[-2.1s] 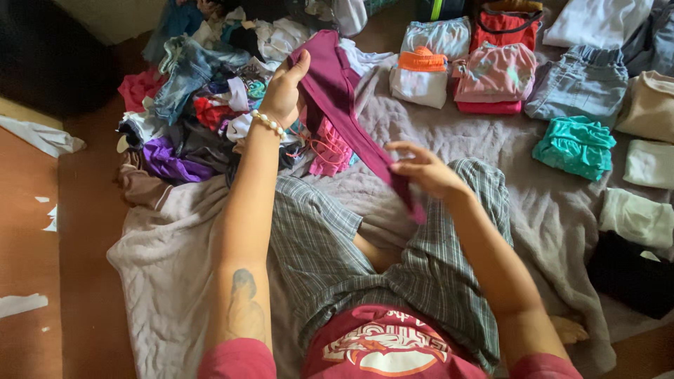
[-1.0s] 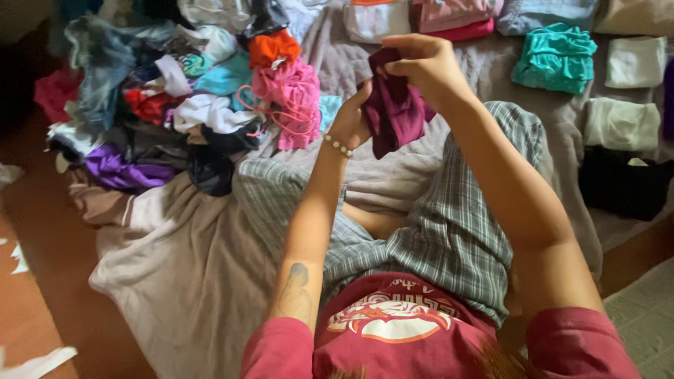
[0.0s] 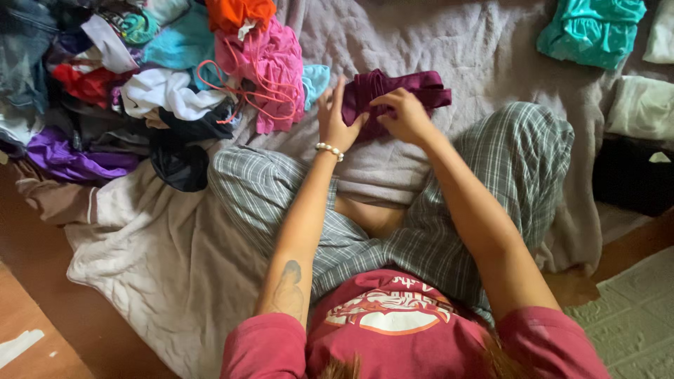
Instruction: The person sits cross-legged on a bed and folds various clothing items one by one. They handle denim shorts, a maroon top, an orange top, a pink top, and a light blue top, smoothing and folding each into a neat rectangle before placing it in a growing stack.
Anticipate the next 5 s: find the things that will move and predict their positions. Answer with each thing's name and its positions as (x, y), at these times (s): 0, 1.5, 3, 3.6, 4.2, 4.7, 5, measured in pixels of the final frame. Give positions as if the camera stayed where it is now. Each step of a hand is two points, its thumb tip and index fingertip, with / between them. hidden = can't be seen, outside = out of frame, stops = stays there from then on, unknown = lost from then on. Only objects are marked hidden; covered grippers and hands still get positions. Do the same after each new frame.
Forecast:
maroon top: (388, 95) (351, 106) (364, 105) (362, 115) (458, 54) (614, 29) outside
left hand: (367, 114)/(343, 79) (333, 118)/(335, 104) (343, 122)/(340, 113) (342, 128)/(338, 118) (355, 114)/(344, 102) (602, 72)/(600, 41) outside
right hand: (385, 120)/(379, 104) (369, 107)/(365, 90) (375, 113)/(381, 108) (366, 119)/(368, 113) (467, 57)/(469, 46) (632, 43)/(638, 25) outside

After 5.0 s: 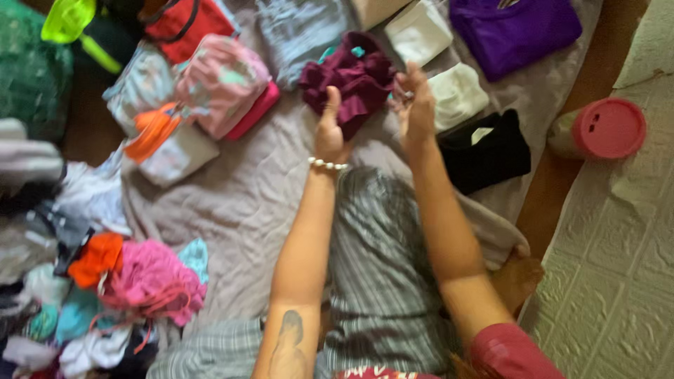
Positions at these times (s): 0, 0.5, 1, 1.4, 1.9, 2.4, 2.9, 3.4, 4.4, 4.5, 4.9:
maroon top: (348, 80) (372, 24) (405, 45) (393, 71) (377, 58) stops
small folded white garment: (419, 34) (413, 35) outside (413, 45) (405, 41) (381, 55) stops
orange top with strings: (97, 259) (97, 259) (97, 259) (97, 259) (97, 259) (97, 259) (97, 259) (99, 266) (234, 253) stops
pink top: (155, 281) (155, 281) (155, 281) (155, 281) (155, 281) (155, 281) (147, 287) (146, 289) (115, 335) stops
left hand: (330, 91)/(357, 84) (350, 25)/(372, 20) (399, 50)/(388, 48) (388, 57)/(390, 57) (293, 120)/(294, 101) (136, 320)/(128, 303) (140, 308)/(119, 317) (158, 291)/(140, 293) (195, 288)/(191, 289) (183, 298)/(177, 297) (171, 304)/(168, 292)
right hand: (411, 72)/(407, 64) (416, 30)/(430, 22) outside (429, 42)/(446, 12) (434, 42)/(431, 20) (307, 112)/(282, 94) (154, 270)/(131, 268) (113, 278)/(102, 274) (238, 253)/(231, 250) (237, 247)/(232, 246) (230, 246)/(219, 246)

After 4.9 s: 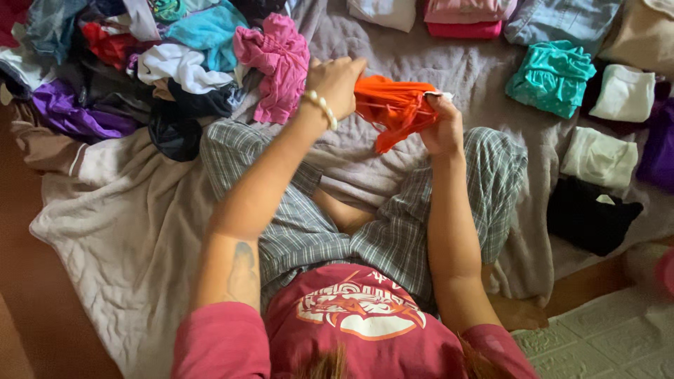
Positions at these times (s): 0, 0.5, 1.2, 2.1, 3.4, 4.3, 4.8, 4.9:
orange top with strings: (396, 106) (396, 90) (400, 97) (425, 109) (364, 97) (409, 120) (385, 123) (378, 125)
left hand: (348, 87)/(359, 77) (367, 52)/(381, 45) (343, 90)/(344, 75) (334, 72)/(342, 82) (354, 76)/(359, 71) (397, 124)/(389, 112) (380, 106)/(381, 107) (377, 104)/(377, 106)
right hand: (435, 96)/(423, 88) (415, 119)/(402, 96) (457, 89)/(438, 79) (439, 105)/(438, 61) (431, 94)/(430, 86) (434, 100)/(418, 93) (393, 105)/(396, 94) (390, 104)/(394, 99)

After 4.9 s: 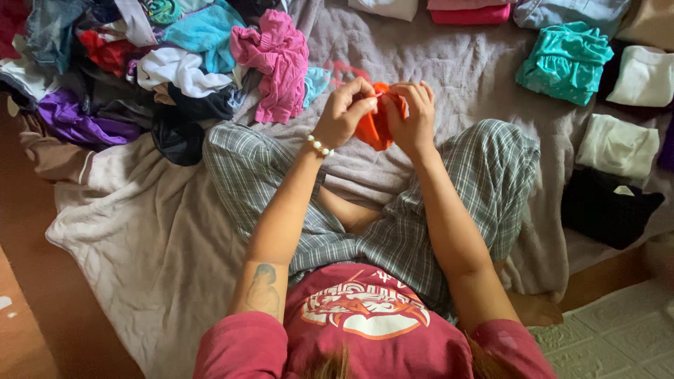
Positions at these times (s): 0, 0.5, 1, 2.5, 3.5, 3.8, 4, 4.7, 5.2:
orange top with strings: (376, 120) (367, 119) (387, 111) (368, 101) (382, 47) outside outside (419, 11) (418, 41)
left hand: (374, 100)/(373, 102) (344, 103)/(342, 121) (383, 111)/(378, 90) (303, 57)/(307, 58) (299, 7)/outside outside outside outside (372, 75)/(375, 58)
right hand: (388, 98)/(392, 93) (403, 91)/(405, 88) (406, 89)/(407, 86) (452, 90)/(448, 98) (477, 35)/(478, 20) outside outside outside outside

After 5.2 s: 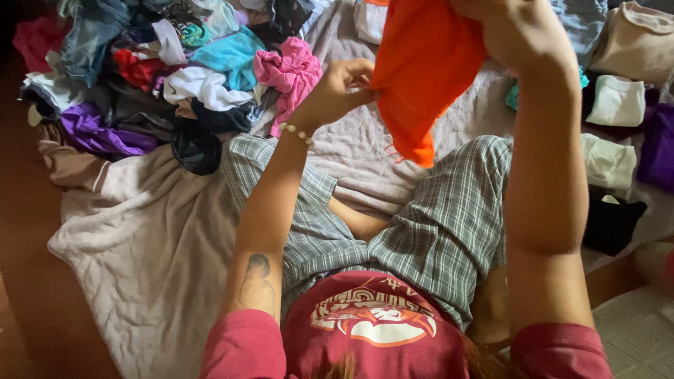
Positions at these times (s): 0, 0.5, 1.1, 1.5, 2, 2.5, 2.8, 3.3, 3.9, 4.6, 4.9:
orange top with strings: (423, 68) (425, 62) (442, 80) (388, 128) (382, 82) (406, 58) (412, 77) (394, 129) (376, 129) stops
left hand: (383, 96)/(386, 83) (387, 119)/(394, 116) (356, 79)/(384, 84) (342, 136)/(332, 124) (377, 66)/(395, 44) (374, 16)/(368, 15) (339, 56)/(357, 22) (325, 134)/(336, 116) (335, 124)/(335, 108) (373, 154)/(374, 122) (369, 132)/(369, 133)
right hand: (459, 7)/(455, 9) (453, 3)/(455, 12) (400, 89)/(399, 82) (393, 137)/(388, 122) (372, 139)/(398, 97) (414, 111)/(412, 98) (508, 94)/(504, 78) (466, 131)/(466, 123) (425, 117)/(411, 99) (408, 130)/(410, 101) (402, 133)/(395, 118)

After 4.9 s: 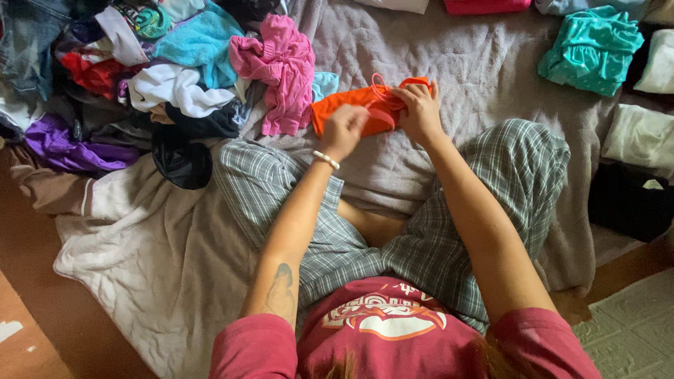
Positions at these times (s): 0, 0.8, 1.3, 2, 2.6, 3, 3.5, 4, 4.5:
left hand: (363, 115)/(363, 115) (369, 120)/(365, 97) (363, 122)/(365, 106) (361, 123)/(368, 113) (347, 106)/(348, 99) (350, 103)/(349, 96) (361, 136)/(358, 105) (353, 133)/(363, 106) (362, 138)/(365, 96)
right hand: (401, 108)/(391, 91) (387, 130)/(375, 97) (410, 100)/(418, 92) (414, 99)/(425, 85) (397, 118)/(403, 85) (398, 103)/(400, 93) (367, 129)/(374, 96) (388, 113)/(404, 85) (396, 109)/(404, 87)

